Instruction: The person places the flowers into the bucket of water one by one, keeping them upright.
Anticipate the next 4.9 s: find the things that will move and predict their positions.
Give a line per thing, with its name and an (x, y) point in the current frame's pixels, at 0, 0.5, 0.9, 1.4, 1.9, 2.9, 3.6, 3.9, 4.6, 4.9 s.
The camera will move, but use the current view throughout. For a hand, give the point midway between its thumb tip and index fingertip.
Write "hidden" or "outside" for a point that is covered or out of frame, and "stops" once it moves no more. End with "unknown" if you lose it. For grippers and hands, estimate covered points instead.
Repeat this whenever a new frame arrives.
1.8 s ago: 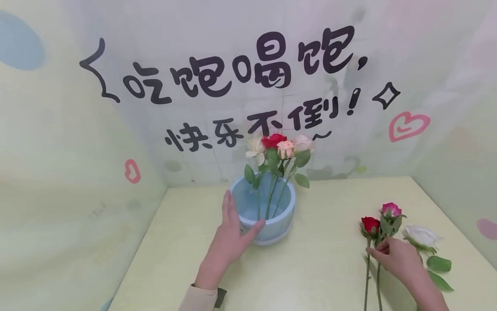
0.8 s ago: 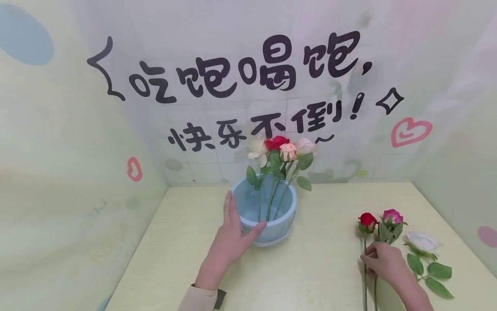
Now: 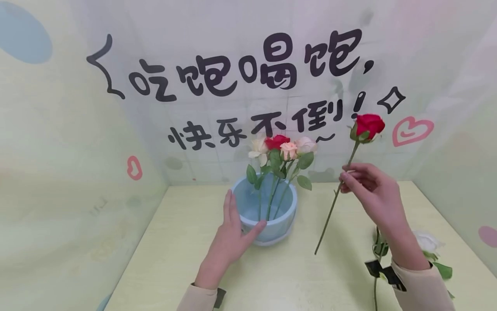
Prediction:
red rose: (344, 175) (318, 145) (295, 164) (286, 175) (286, 181) stops
right hand: (336, 174) (311, 146) (290, 167) (281, 179) (278, 187) (280, 189) (293, 183) (329, 188) (374, 264) (372, 270)

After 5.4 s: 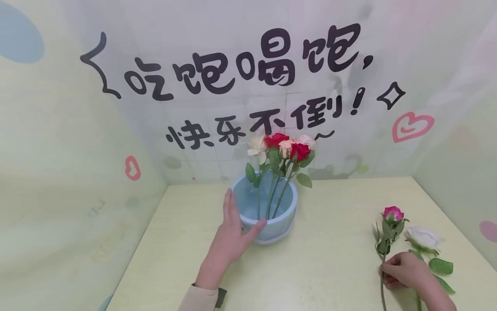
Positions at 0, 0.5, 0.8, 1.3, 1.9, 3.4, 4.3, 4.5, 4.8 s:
magenta rose with leaves: (384, 257) (382, 255) (379, 245) (362, 199) (352, 135) (299, 170) stops
right hand: (374, 268) (374, 264) (370, 249) (353, 198) (335, 142) (287, 178) stops

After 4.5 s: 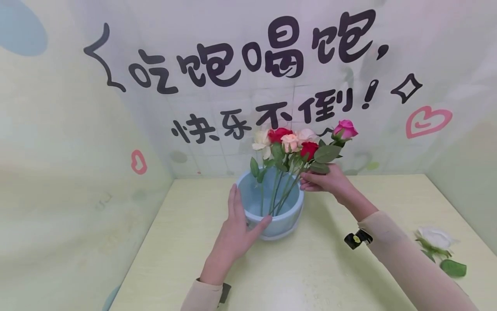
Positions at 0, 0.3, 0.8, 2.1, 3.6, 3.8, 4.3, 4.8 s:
white rose with leaves: (433, 253) (433, 253) (433, 253) (433, 253) (430, 257) (416, 234) (366, 177) (338, 141)
right hand: (296, 176) (296, 176) (296, 177) (389, 219) (419, 258) (405, 227) (358, 172) (333, 136)

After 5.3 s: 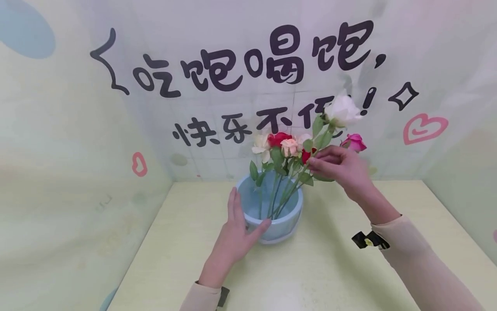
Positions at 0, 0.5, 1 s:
white rose with leaves: (312, 157) (301, 179) (303, 181)
right hand: (305, 161) (295, 186) (296, 191)

